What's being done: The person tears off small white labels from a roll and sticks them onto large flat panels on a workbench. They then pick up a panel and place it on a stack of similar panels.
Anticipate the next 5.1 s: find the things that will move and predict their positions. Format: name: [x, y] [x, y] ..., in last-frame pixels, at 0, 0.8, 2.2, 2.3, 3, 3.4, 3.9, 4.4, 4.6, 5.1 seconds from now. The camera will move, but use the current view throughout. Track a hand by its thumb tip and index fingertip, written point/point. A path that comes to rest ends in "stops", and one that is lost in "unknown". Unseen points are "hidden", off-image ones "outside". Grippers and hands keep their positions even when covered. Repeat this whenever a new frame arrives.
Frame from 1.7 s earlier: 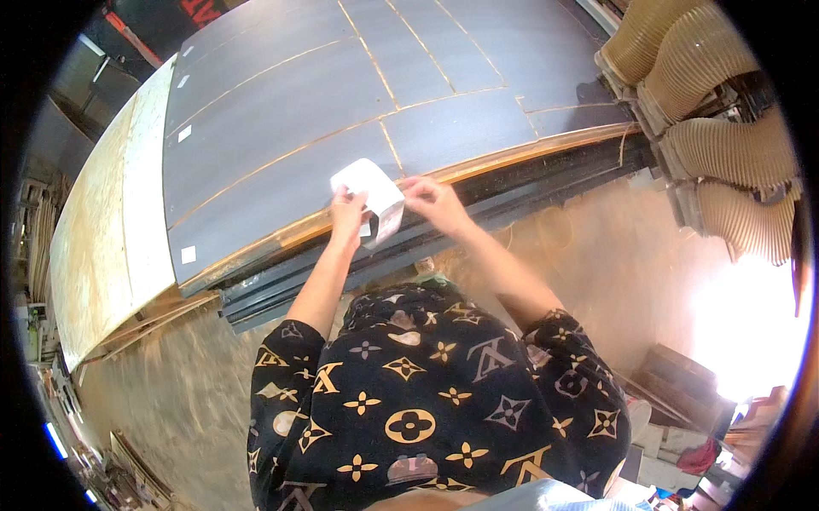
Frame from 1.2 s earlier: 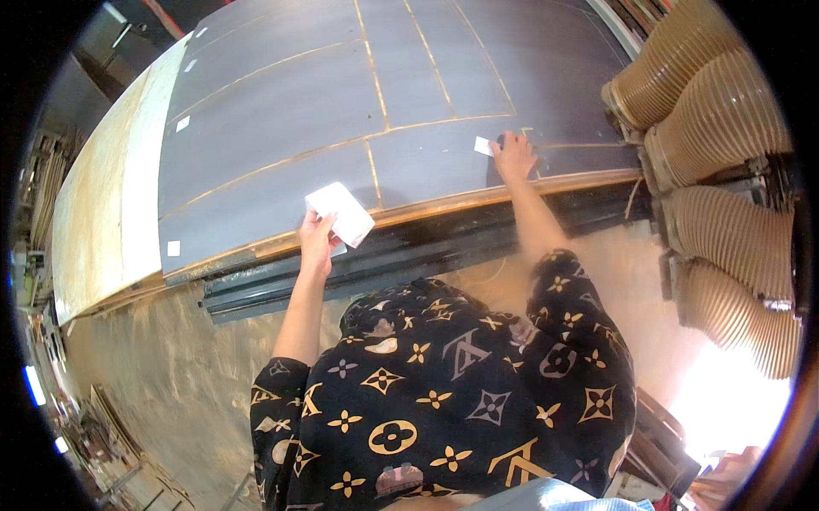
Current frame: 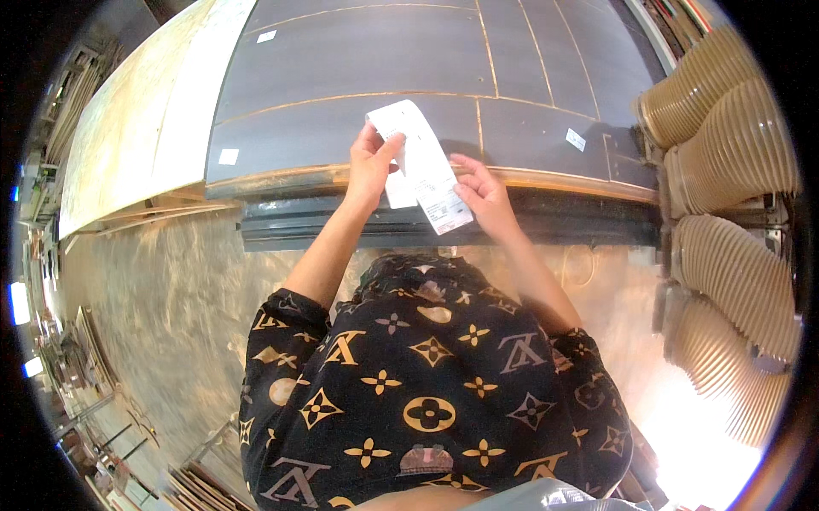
white label backing strip: [418, 160] [404, 180] [380, 182] [390, 196] [396, 192] [369, 171] [381, 194] [413, 185] [451, 198] [503, 445]
small white label: hidden hidden hidden hidden [379, 231] [444, 152] [559, 78] [563, 73] [563, 73] hidden
left hand: [401, 137]/[399, 125] [401, 185]/[398, 171] [388, 202]/[393, 165] [385, 194]/[394, 169] [395, 200]/[403, 181] [364, 166]/[365, 154] [379, 203]/[372, 191] [413, 201]/[412, 172] [440, 230]/[451, 191] [481, 450]/[521, 434]
right hand: [455, 187]/[452, 159] [423, 166]/[421, 161] [410, 208]/[410, 182] [409, 213]/[407, 195] [411, 228]/[409, 217] [466, 159]/[467, 152] [560, 84]/[572, 84] [524, 122]/[523, 119] [507, 238]/[494, 223] [507, 461]/[543, 459]

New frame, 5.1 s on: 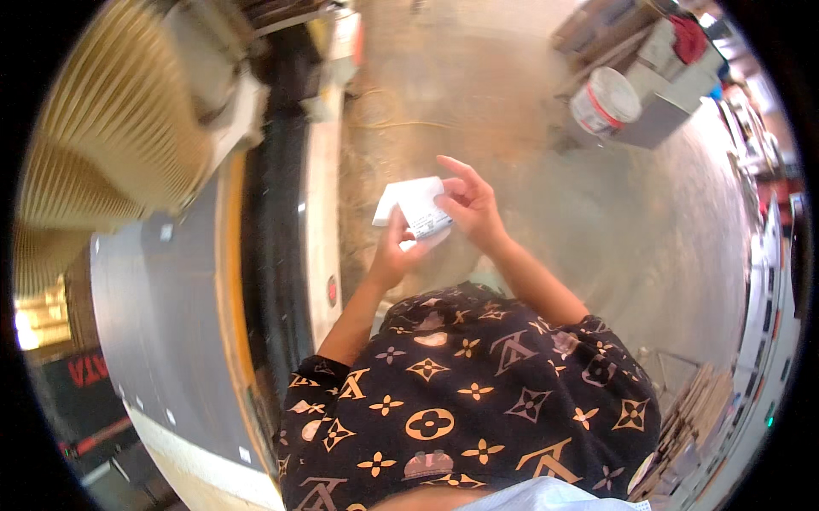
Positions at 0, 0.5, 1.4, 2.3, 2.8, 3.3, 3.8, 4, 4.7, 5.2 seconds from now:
white label backing strip: [415, 207] [402, 212] [421, 169] [356, 10] [357, 23] [359, 26] [373, 42] [374, 37] [368, 55] [374, 57]
small white label: hidden hidden hidden [346, 1] [350, 20] [356, 21] [385, 30] [384, 30] [391, 35] [381, 38]
left hand: [421, 231]/[409, 188] [387, 198]/[376, 174] [401, 146]/[422, 162] [359, 12]/[356, 8] [370, 26]/[361, 26] [339, 20]/[344, 22] [338, 47]/[341, 53] [405, 38]/[369, 53] [360, 57]/[357, 65] [368, 55]/[368, 67]
right hand: [438, 201]/[441, 158] [434, 260]/[427, 227] [425, 167]/[420, 152] [366, 1]/outside [366, 10]/[362, 11] [375, 11]/[359, 22] [407, 33]/[389, 29] [408, 35]/[390, 29] [406, 32]/[394, 32] [395, 34]/[382, 35]

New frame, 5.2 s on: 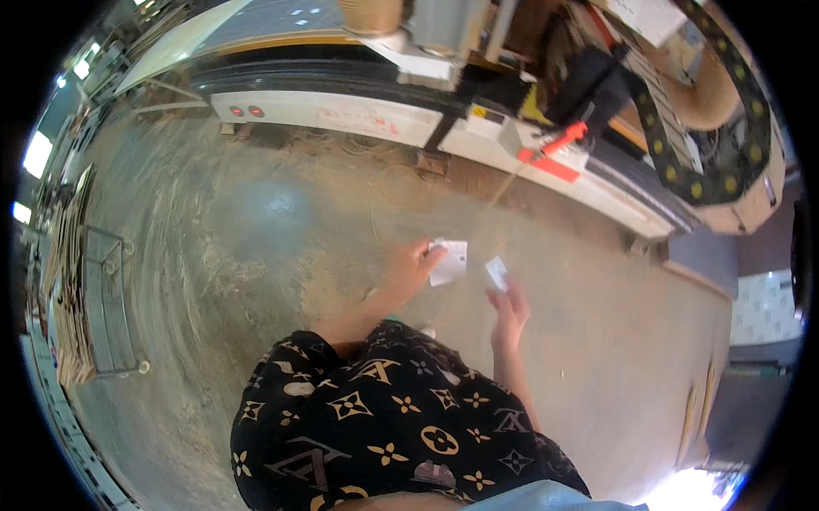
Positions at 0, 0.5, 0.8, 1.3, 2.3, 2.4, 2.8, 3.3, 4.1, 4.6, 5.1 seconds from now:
white label backing strip: [448, 261] [356, 242] [307, 215] [304, 217] [279, 162] [277, 155] [278, 157] [324, 207] [548, 237] [597, 154] [597, 122]
small white label: [498, 272] [407, 221] [345, 184] [328, 175] [305, 190] [307, 192] [332, 189] [398, 197] [604, 267] [631, 156] [614, 83]
left hand: [443, 252]/[436, 253] [344, 221]/[348, 224] [289, 206]/[294, 209] [293, 210]/[300, 208] [263, 139]/[274, 137] [261, 138]/[272, 137] [260, 140]/[272, 138] [310, 191]/[319, 187] [549, 216]/[550, 219] [594, 139]/[593, 143] [594, 116]/[591, 117]
right hand: [501, 290]/[505, 274] [414, 236]/[417, 224] [350, 199]/[355, 187] [333, 187]/[337, 176] [306, 216]/[315, 192] [308, 212]/[317, 191] [338, 202]/[342, 190] [411, 201]/[411, 198] [610, 275]/[609, 271] [634, 163]/[634, 161] [612, 86]/[613, 83]

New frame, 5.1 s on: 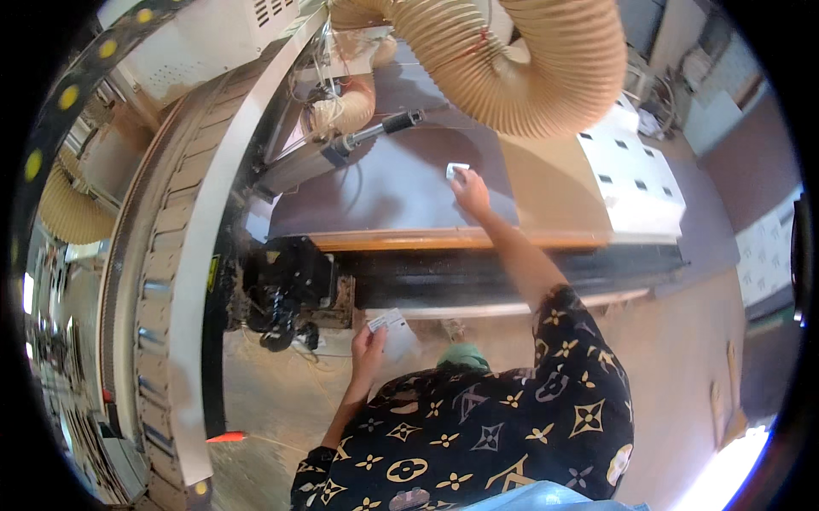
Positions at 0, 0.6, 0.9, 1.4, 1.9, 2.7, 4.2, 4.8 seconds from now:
white label backing strip: [394, 333] [447, 292] [463, 288] [497, 221] [488, 246] [509, 363] outside outside
small white label: [457, 170] [446, 129] hidden hidden hidden hidden hidden hidden
small white label: hidden hidden hidden [492, 206] [494, 107] hidden hidden hidden
left hand: [381, 331]/[385, 324] [436, 305]/[437, 302] [452, 296]/[450, 293] [490, 213]/[480, 223] [483, 244]/[478, 251] [494, 379]/[495, 378] outside outside
right hand: [452, 181]/[456, 170] [447, 139]/[453, 125] [448, 137]/[452, 125] [505, 209]/[498, 207] [497, 110]/[501, 108] [534, 274]/[524, 275] outside outside

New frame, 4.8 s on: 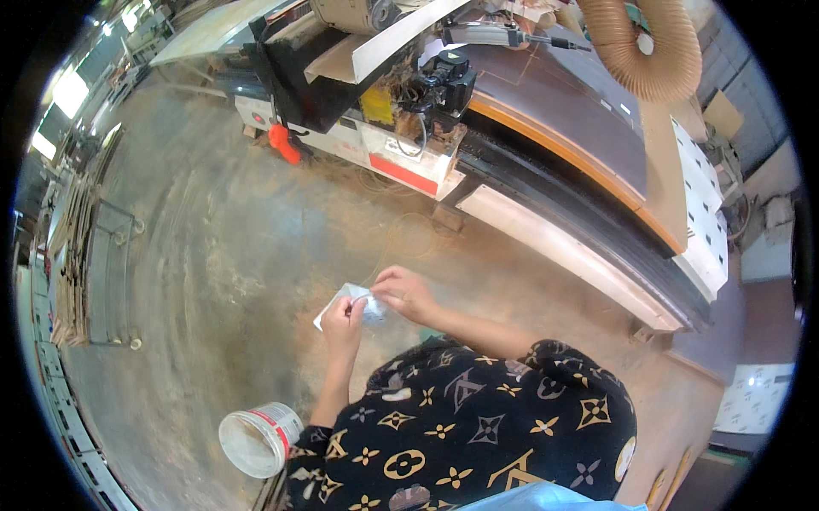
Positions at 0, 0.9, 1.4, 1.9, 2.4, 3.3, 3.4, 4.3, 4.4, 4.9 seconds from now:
white label backing strip: [352, 307] [256, 355] [206, 338] [202, 243] [226, 155] [251, 91] [252, 89] [270, 75] stops
small white label: hidden [205, 326] [170, 304] [181, 193] [247, 119] [296, 62] [296, 60] [309, 55] [313, 57] [355, 43]
left hand: [361, 300]/[355, 302] [244, 357]/[247, 352] [193, 330]/[201, 332] [205, 229]/[209, 227] [222, 149]/[226, 147] [248, 88]/[251, 89] [249, 86]/[253, 87] [268, 73]/[271, 75] stops
right hand: [379, 297]/[375, 290] [243, 341]/[223, 313] [196, 320]/[188, 295] [201, 214]/[196, 197] [253, 130]/[260, 124] [305, 62]/[306, 63] [306, 61]/[307, 61] [319, 56]/[320, 56] [323, 56]/[325, 56] [358, 44]/[363, 42]

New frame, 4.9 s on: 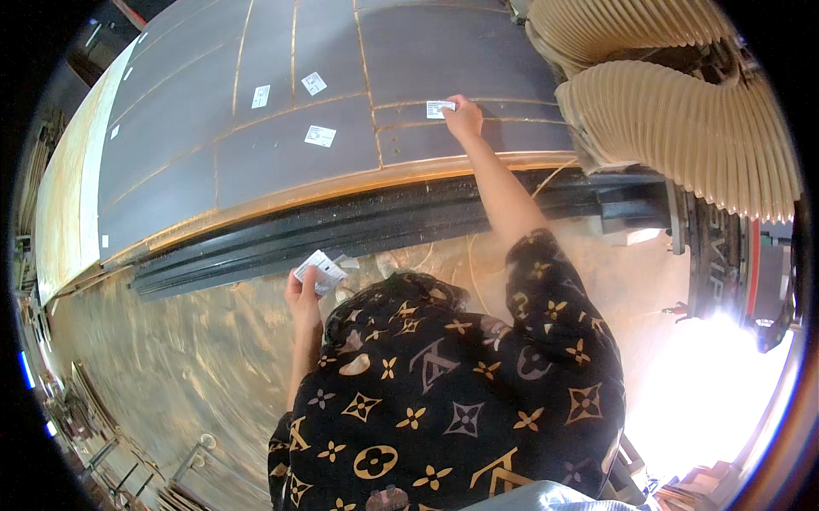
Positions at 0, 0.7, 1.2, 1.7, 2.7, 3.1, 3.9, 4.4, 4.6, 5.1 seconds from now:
white label backing strip: [321, 272] [325, 249] [327, 249] [339, 228] [269, 245] [231, 271] [269, 203] [256, 211] [255, 210] [275, 210]
small white label: hidden hidden hidden [339, 202] [436, 117] stops
small white label: hidden hidden hidden hidden hidden hidden [343, 36] outside outside outside
left hand: [308, 266]/[311, 265] [309, 243]/[312, 238] [316, 231]/[322, 229] [340, 235]/[336, 230] [251, 241]/[246, 240] [220, 263]/[213, 263] [249, 198]/[247, 197] [239, 214]/[235, 214] [246, 213]/[242, 213] [265, 223]/[263, 215]
right hand: [443, 109]/[449, 102] [403, 142]/[419, 123] [347, 230]/[340, 217] [351, 184]/[348, 180] [319, 191]/[309, 184] [247, 269]/[234, 250] [364, 57]/[365, 51] [420, 1]/outside [386, 7]/outside [290, 207]/[285, 200]

